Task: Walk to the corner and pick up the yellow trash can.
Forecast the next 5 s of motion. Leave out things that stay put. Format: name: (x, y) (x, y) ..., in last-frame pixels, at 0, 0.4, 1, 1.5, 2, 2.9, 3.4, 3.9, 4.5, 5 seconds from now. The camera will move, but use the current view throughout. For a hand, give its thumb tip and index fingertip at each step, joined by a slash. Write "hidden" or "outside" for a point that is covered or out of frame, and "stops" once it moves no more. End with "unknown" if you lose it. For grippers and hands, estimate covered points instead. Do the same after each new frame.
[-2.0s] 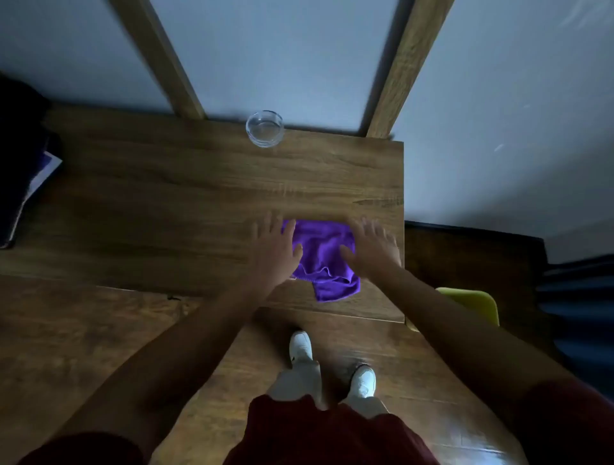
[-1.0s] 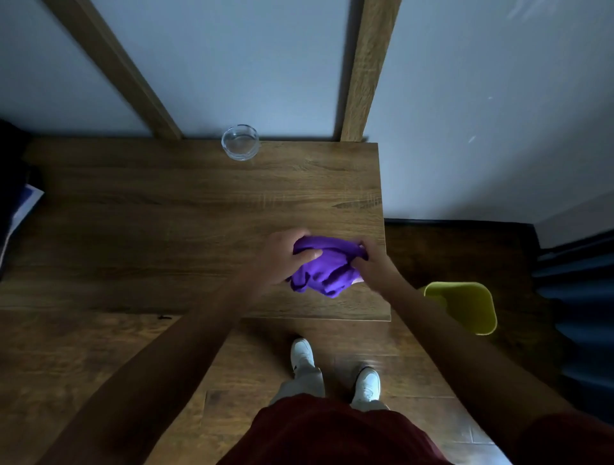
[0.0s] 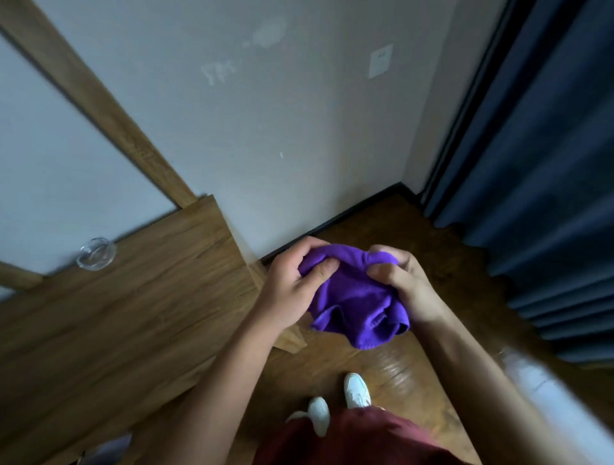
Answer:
purple cloth: (354, 295) (379, 354) (491, 355) (518, 281) (488, 267) (474, 302) (453, 304) (439, 293) (430, 305) (442, 310)
left hand: (335, 260)/(337, 255) (369, 296)/(367, 297) (484, 300)/(477, 310) (513, 239)/(506, 245) (491, 235)/(487, 236) (480, 285)/(478, 284) (458, 291)/(454, 290) (448, 281)/(448, 282) (418, 285)/(419, 288) (395, 297)/(403, 282)
right hand: (363, 272)/(383, 280) (401, 338)/(403, 314) (522, 326)/(524, 322) (539, 258)/(545, 254) (508, 258)/(510, 253) (497, 293)/(492, 302) (468, 295)/(467, 298) (444, 304)/(446, 289) (440, 303)/(446, 289) (449, 303)/(454, 294)

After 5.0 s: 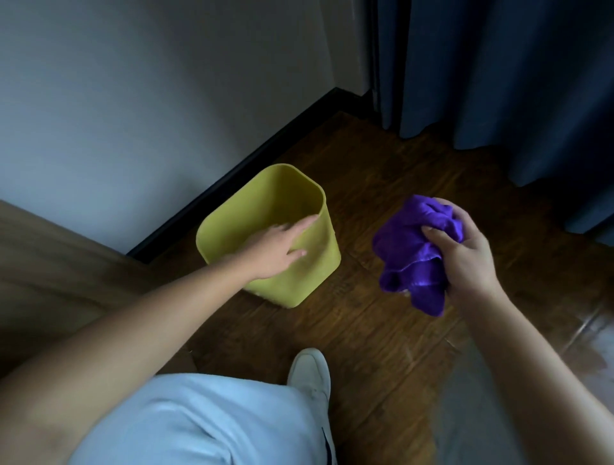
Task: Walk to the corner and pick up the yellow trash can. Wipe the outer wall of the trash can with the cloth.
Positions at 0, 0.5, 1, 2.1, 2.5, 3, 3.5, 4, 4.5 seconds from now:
purple cloth: (414, 251) (402, 257) (415, 257) (348, 216) (339, 229) (390, 274) (416, 299) (360, 214) (353, 239)
yellow trash can: (270, 234) (276, 238) (322, 265) (325, 277) (322, 281) (323, 282) (323, 282) (332, 280) (329, 281)
left hand: (305, 249)/(317, 211) (284, 239)/(298, 202) (302, 228)/(311, 191) (315, 236)/(322, 206) (303, 236)/(307, 205) (289, 242)/(290, 214) (290, 240)/(290, 213) (303, 236)/(308, 213) (303, 238)/(307, 219)
right hand: (425, 229)/(433, 202) (411, 231)/(418, 203) (426, 228)/(431, 202) (340, 207)/(349, 177) (336, 210)/(337, 189) (379, 241)/(385, 233) (408, 259)/(413, 260) (361, 215)/(367, 191) (333, 253)/(337, 226)

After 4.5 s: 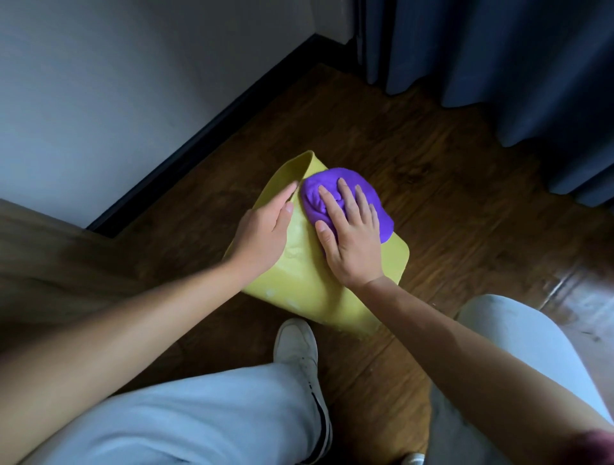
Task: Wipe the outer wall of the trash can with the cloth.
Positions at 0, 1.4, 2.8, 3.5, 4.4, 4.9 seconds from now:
purple cloth: (343, 203) (378, 194) (391, 276) (388, 226) (394, 212) (373, 190)
yellow trash can: (315, 249) (315, 244) (323, 237) (321, 235) (322, 233) (334, 254)
left hand: (288, 203)/(292, 182) (298, 197)/(306, 173) (296, 190)/(302, 168) (282, 236)/(288, 200) (282, 214)/(287, 175) (303, 220)/(317, 191)
right hand: (321, 220)/(325, 189) (386, 176)/(398, 150) (405, 259)/(421, 256) (392, 201)/(406, 182) (400, 185)/(412, 173) (381, 166)/(390, 146)

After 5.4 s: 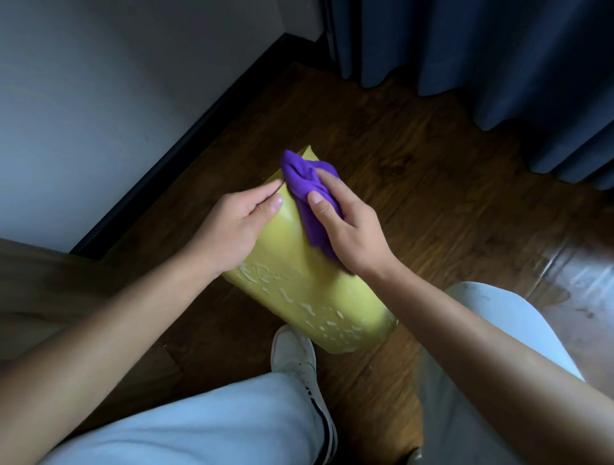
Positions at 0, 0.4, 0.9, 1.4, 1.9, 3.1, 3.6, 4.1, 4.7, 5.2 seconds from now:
purple cloth: (313, 199) (320, 227) (383, 261) (393, 232) (390, 209) (384, 200) (304, 194) (349, 219) (402, 241) (314, 165)
yellow trash can: (305, 261) (295, 257) (293, 251) (294, 254) (311, 250) (327, 256) (324, 262) (298, 243) (300, 241) (299, 233)
left hand: (277, 198)/(281, 177) (263, 182)/(265, 167) (243, 174)/(247, 165) (238, 178)/(241, 168) (279, 218)/(279, 160) (278, 208)/(276, 167) (274, 213)/(271, 179) (240, 198)/(239, 171) (233, 196)/(234, 168) (251, 186)/(247, 156)
right hand: (314, 197)/(311, 174) (319, 236)/(322, 209) (382, 233)/(388, 225) (394, 213)/(407, 197) (397, 182)/(406, 165) (389, 169)/(390, 156) (299, 194)/(306, 164) (344, 206)/(354, 189) (402, 209)/(409, 204) (321, 161)/(330, 134)

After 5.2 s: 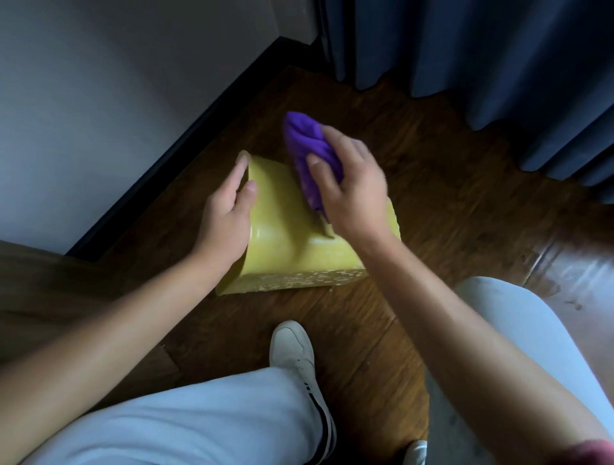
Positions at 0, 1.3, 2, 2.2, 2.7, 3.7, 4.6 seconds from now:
purple cloth: (311, 161) (388, 231) (381, 200) (340, 186) (339, 217) (392, 208) (400, 197)
yellow trash can: (297, 228) (296, 222) (295, 223) (290, 221) (302, 215) (289, 219) (293, 200)
left hand: (250, 182)/(245, 153) (239, 178)/(242, 149) (240, 176)/(240, 149) (263, 177)/(259, 147) (256, 177)/(257, 154) (264, 196)/(245, 150) (272, 212)/(259, 163)
right hand: (318, 157)/(326, 131) (390, 213)/(410, 204) (380, 190)/(403, 166) (338, 190)/(357, 154) (319, 232)/(335, 205) (391, 205)/(412, 182) (400, 180)/(418, 159)

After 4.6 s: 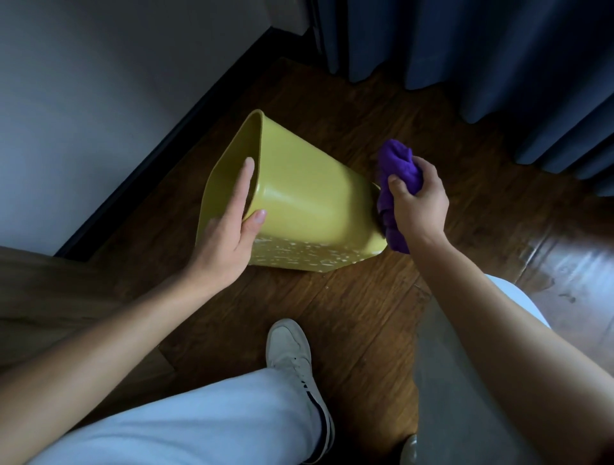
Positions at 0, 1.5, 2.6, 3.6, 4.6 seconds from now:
purple cloth: (396, 194) (396, 196) (390, 195) (311, 200) (387, 211)
yellow trash can: (286, 198) (281, 217) (279, 237) stops
left hand: (264, 212)/(249, 161) (234, 189)/(231, 147) (258, 206)/(255, 159) (264, 215)/(259, 176) (263, 208)/(264, 171)
right hand: (396, 176)/(414, 154) (398, 176)/(415, 159) (390, 176)/(407, 156) (309, 200)/(321, 169) (391, 198)/(408, 181)

